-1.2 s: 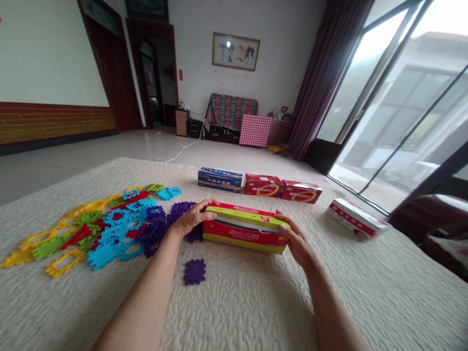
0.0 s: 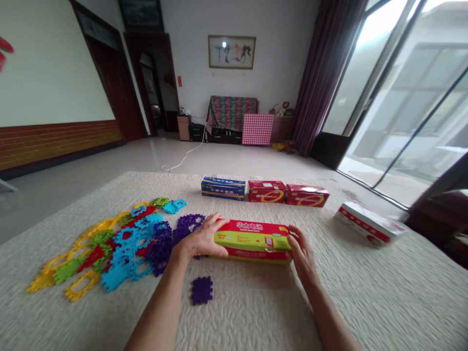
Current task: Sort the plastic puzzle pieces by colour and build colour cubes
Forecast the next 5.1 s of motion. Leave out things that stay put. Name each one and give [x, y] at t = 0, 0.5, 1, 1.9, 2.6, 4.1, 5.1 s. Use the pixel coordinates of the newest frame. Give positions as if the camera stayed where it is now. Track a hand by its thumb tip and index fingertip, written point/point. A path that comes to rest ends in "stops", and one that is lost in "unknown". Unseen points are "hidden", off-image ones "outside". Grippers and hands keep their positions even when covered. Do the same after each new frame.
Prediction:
red and lime-green cardboard box: [253, 241] [221, 207] [165, 185] [178, 182] stops
pile of colourful plastic puzzle pieces: [130, 246] [130, 246] [130, 246] [130, 246] [134, 244] [111, 248] [110, 250]
solid purple square puzzle piece: [202, 290] [202, 290] [202, 290] [202, 290] [208, 256] hidden hidden
left hand: [225, 255]/[229, 222] [192, 211]/[202, 191] [150, 189]/[152, 177] [196, 218]/[201, 209] [212, 267]/[216, 247] [195, 214]/[192, 202] unknown
right hand: [290, 235]/[288, 227] [262, 210]/[255, 207] [225, 212]/[223, 214] [224, 211]/[222, 215] [231, 234]/[229, 232] stops

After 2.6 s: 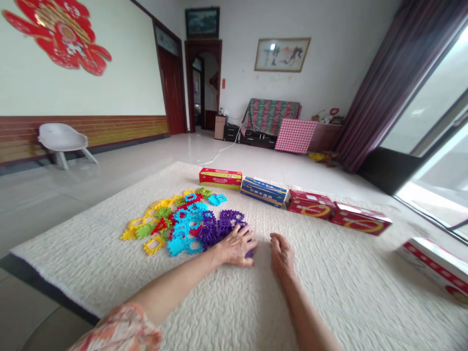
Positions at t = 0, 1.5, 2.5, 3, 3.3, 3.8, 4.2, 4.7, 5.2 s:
pile of colourful plastic puzzle pieces: [189, 224] [168, 222] [168, 224] [167, 225] [167, 221] stops
left hand: [253, 264]/[257, 246] [236, 211]/[233, 199] unknown

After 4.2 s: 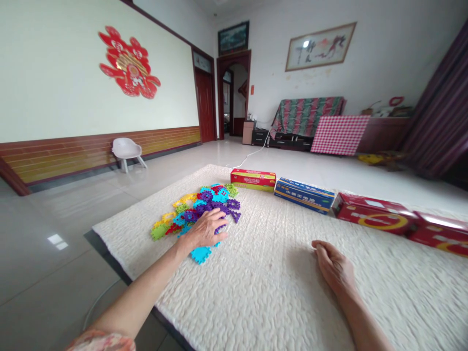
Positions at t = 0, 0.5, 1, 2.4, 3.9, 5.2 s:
pile of colourful plastic puzzle pieces: [199, 215] [199, 214] [199, 217] [216, 225] [275, 235] [237, 213]
left hand: [225, 235]/[228, 225] [211, 226]/[213, 217] [170, 196]/[172, 197] [190, 208]/[191, 213] [303, 241]/[307, 246] [230, 185]/[228, 188]
right hand: [319, 247]/[312, 244] [318, 246]/[313, 245] [317, 246]/[313, 245] [308, 246]/[303, 243] [356, 292]/[337, 267] [252, 225]/[254, 213]

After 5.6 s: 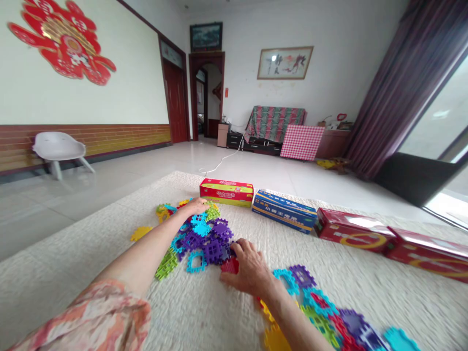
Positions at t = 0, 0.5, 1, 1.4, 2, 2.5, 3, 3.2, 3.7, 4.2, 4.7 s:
pile of colourful plastic puzzle pieces: [208, 246] [241, 271] [256, 282] [230, 273] [219, 265] [221, 263] [254, 287] [255, 287] [243, 272] [242, 272] [257, 291]
left hand: [207, 207]/[206, 208] [233, 228]/[231, 232] [269, 252]/[270, 245] [174, 198]/[179, 194] unknown
right hand: [224, 276]/[229, 247] [252, 277]/[248, 270] [313, 291]/[297, 271] [250, 256]/[239, 247] [210, 220]/[207, 211] [222, 229]/[218, 225] [293, 266]/[281, 263] [296, 259]/[288, 260] [183, 244]/[189, 221] [189, 239]/[192, 223] [238, 239]/[238, 228]

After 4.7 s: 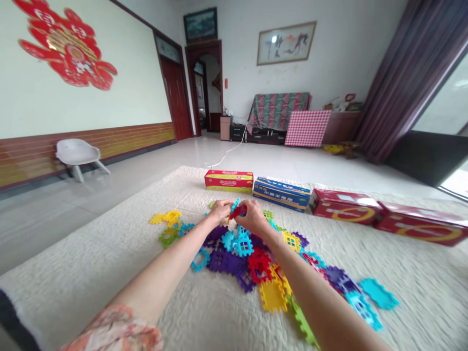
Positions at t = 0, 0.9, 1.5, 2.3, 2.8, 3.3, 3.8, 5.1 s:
pile of colourful plastic puzzle pieces: [256, 255] [267, 252] [267, 255] [275, 261] [275, 264] [273, 266] [279, 262] [287, 264]
left hand: [235, 205]/[237, 204] [175, 212]/[168, 207] [185, 219]/[188, 214] unknown
right hand: [238, 216]/[238, 208] [196, 275]/[201, 229] [190, 263]/[194, 225] [216, 234]/[217, 215] [280, 241]/[281, 218] [250, 289]/[239, 267] [249, 290]/[248, 260] [261, 273]/[253, 263]

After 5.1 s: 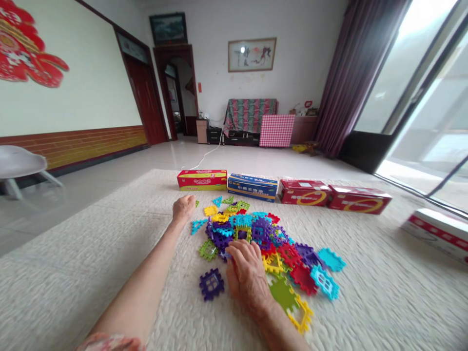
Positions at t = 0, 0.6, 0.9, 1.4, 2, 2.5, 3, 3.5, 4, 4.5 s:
pile of colourful plastic puzzle pieces: [256, 249] [255, 248] [254, 246] [255, 245] [252, 246] [248, 243] [243, 245] [244, 245] [238, 243] [238, 243]
right hand: [232, 261]/[223, 252] [229, 263]/[221, 256] [232, 264]/[221, 256] [334, 248]/[333, 240] [305, 251]/[300, 238] [296, 255]/[293, 237] unknown

